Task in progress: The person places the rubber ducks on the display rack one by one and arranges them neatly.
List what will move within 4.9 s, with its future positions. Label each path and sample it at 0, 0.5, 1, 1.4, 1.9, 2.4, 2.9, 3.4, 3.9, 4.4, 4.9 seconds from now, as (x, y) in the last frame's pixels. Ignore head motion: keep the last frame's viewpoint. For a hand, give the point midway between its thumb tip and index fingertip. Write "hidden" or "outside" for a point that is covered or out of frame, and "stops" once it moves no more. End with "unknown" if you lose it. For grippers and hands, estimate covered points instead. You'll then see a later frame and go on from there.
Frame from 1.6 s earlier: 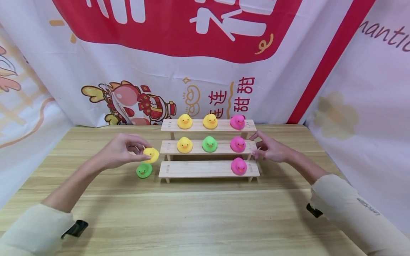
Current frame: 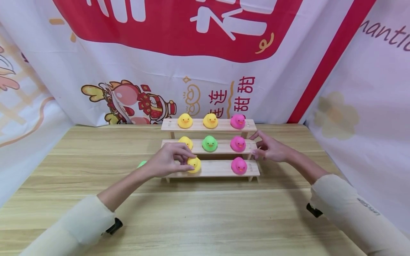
yellow rubber duck: (193, 165) (209, 167) stops
green rubber duck: (143, 166) (143, 166) (143, 166) (143, 166) (143, 166) (143, 166) (143, 166) (144, 170) (146, 168) (148, 162) (158, 165)
left hand: (192, 164) (208, 165) (213, 167) (212, 168) (210, 165) (183, 168) (147, 165) (144, 169) (144, 167) (146, 163) (156, 165)

